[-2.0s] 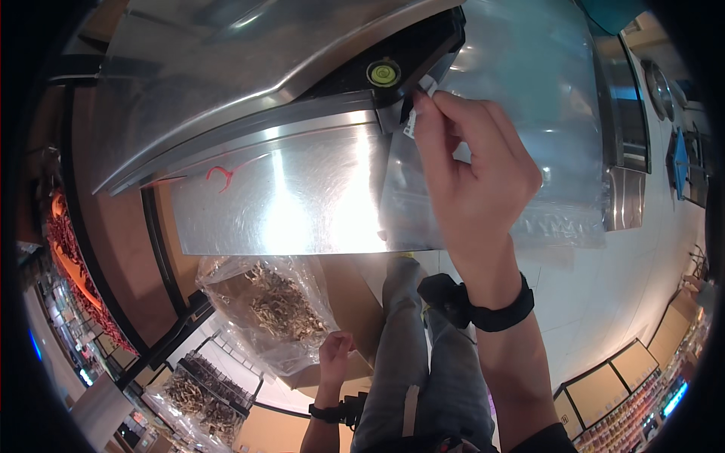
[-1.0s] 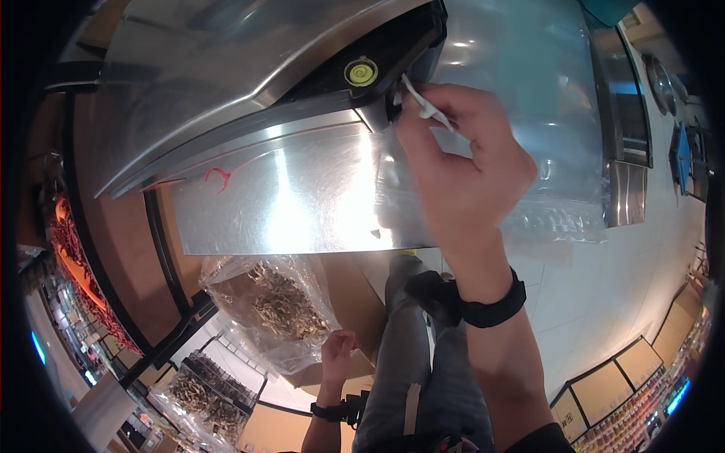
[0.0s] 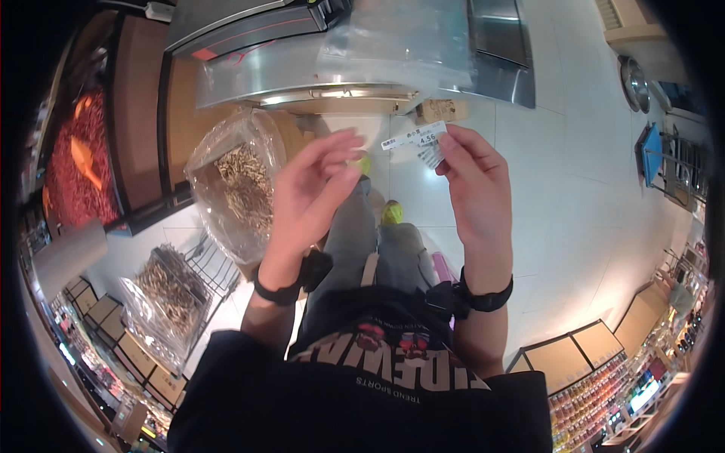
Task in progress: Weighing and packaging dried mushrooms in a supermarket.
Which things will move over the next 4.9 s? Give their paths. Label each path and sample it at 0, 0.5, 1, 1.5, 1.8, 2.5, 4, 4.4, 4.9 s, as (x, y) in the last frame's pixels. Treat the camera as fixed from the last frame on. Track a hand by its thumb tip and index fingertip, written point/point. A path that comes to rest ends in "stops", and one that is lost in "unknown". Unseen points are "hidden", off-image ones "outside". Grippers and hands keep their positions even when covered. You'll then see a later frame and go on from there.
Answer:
white printed price label: (421, 142) (467, 283) (350, 268) (231, 225) (248, 223) (270, 234) (195, 260) (140, 201) (93, 91)
left hand: (355, 170)/(355, 145) (446, 288)/(453, 271) (350, 292)/(328, 263) (231, 242)/(210, 229) (249, 238)/(243, 233) (274, 258)/(245, 229) (205, 259)/(207, 254) (148, 203)/(152, 196) (122, 171)/(123, 162)
right hand: (446, 137)/(437, 126) (484, 288)/(481, 274) (380, 264)/(378, 248) (252, 214)/(237, 179) (253, 215)/(245, 199) (323, 220)/(292, 247) (185, 263)/(181, 257) (134, 198)/(126, 198) (111, 163)/(101, 165)

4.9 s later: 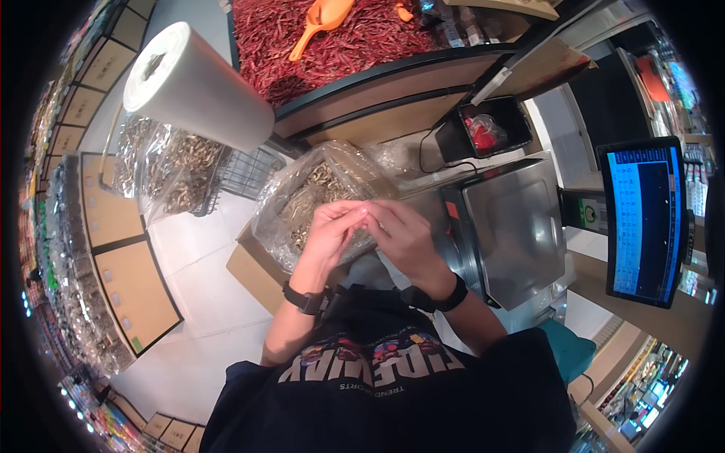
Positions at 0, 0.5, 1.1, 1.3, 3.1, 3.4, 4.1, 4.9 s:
white printed price label: (461, 181) (580, 124) hidden hidden hidden hidden hidden hidden
left hand: (360, 210)/(367, 202) (296, 225)/(298, 215) (251, 268)/(254, 264) (240, 294)/(242, 290) unknown
right hand: (376, 218)/(374, 204) (578, 128)/(584, 121) (432, 160)/(439, 142) (338, 226)/(342, 203) (187, 381)/(181, 373) (173, 353)/(167, 344) (221, 358)/(224, 349) (307, 376)/(315, 373)

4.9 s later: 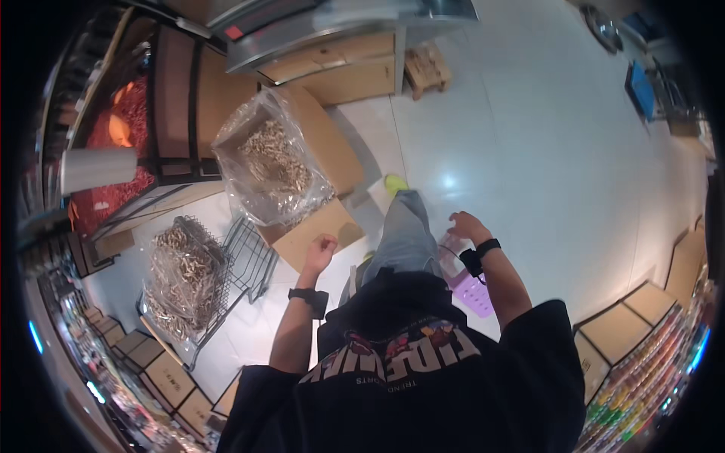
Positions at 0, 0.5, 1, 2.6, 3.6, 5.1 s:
purple plastic stool: (468, 281) (464, 269) (464, 246) (359, 207) stops
left hand: (334, 238)/(334, 239) (344, 252)/(328, 233) (330, 212)/(323, 215) (342, 207)/(324, 206) stops
right hand: (449, 230)/(452, 220) (459, 293)/(456, 278) (462, 276)/(457, 263) (335, 121)/(334, 114) (398, 89)/(395, 82) (369, 49)/(366, 43)

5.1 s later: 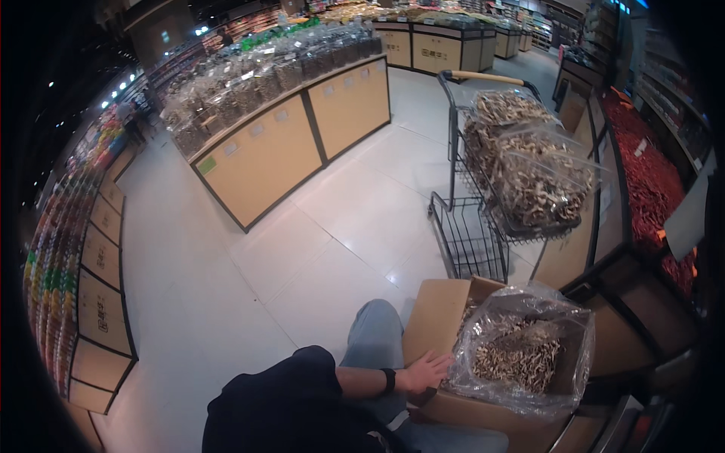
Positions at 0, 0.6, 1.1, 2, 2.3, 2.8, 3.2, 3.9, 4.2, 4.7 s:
clear plastic zip bag: hidden (513, 327) (513, 327) (513, 327) (513, 327) (513, 327) (513, 327) (513, 327) (523, 334) (493, 321)
handful of dried mushrooms: hidden hidden hidden hidden hidden hidden hidden hidden (500, 364) (521, 361)
left hand: (425, 385)/(445, 374) (409, 411)/(404, 412) (377, 423)/(373, 425) (389, 419)/(394, 420) (401, 420)/(406, 415) (435, 351)/(435, 343) (455, 348)/(461, 337) (507, 333)/(512, 317) (542, 325)/(550, 319) (523, 307)/(509, 313)
right hand: outside outside outside outside outside (539, 349)/(542, 350) (477, 370)/(497, 358) (489, 369)/(495, 364) (494, 365)/(495, 362) (516, 361)/(519, 363)

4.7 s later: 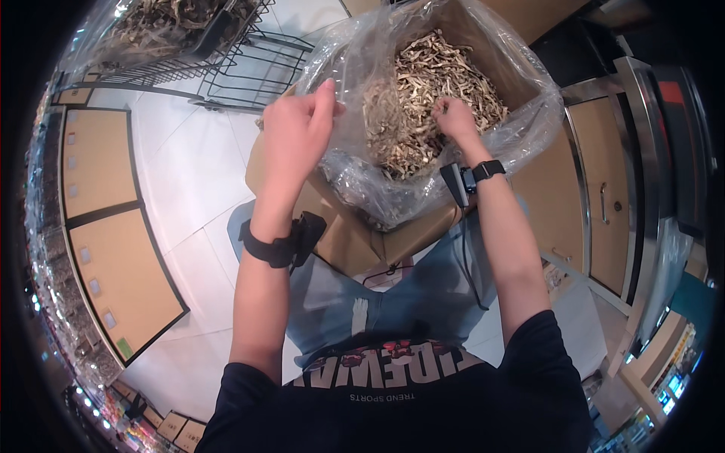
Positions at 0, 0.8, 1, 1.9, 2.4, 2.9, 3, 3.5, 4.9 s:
clear plastic zip bag: (362, 108) (415, 91) (416, 94) (427, 96) (416, 111) (387, 103) (380, 106) (405, 110) (367, 209)
handful of dried mushrooms: (442, 109) (505, 50) (435, 70) (427, 130) hidden hidden hidden hidden hidden
left hand: (333, 83)/(333, 106) (425, 139)/(387, 117) (427, 136)/(389, 113) (409, 133)/(386, 77) (416, 146)/(428, 79) (410, 139)/(407, 72) (406, 137)/(410, 80) (368, 137)/(385, 93) (259, 401)/(266, 401)
right hand: (437, 113)/(442, 112) (523, 54)/(515, 45) (456, 78)/(454, 70) (452, 143)/(451, 127) (437, 106)/(433, 101) (388, 99)/(400, 92) (387, 107)/(398, 96) (481, 104)/(492, 103) (384, 264)/(384, 215)

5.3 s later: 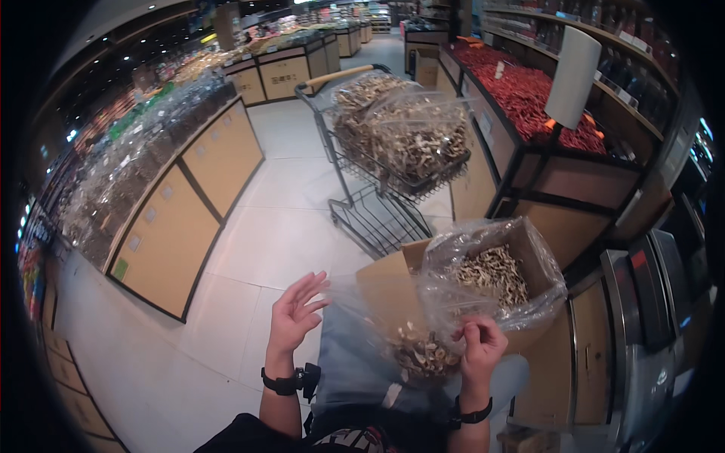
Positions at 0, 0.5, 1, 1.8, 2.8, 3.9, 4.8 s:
clear plastic zip bag: (408, 334) (440, 321) (442, 280) (433, 298) (438, 325) stops
left hand: (325, 313)/(317, 278) (388, 302)/(398, 302) (381, 257)/(393, 255) (388, 309)/(390, 316) (406, 332)/(407, 338) (410, 327)/(410, 334) (411, 328)/(409, 336)
right hand: (464, 324)/(459, 325) (508, 317)/(501, 316) (474, 309)/(481, 294) (472, 311)/(472, 304) (464, 340)/(461, 342) (470, 336)/(466, 337) (467, 337)/(465, 337)

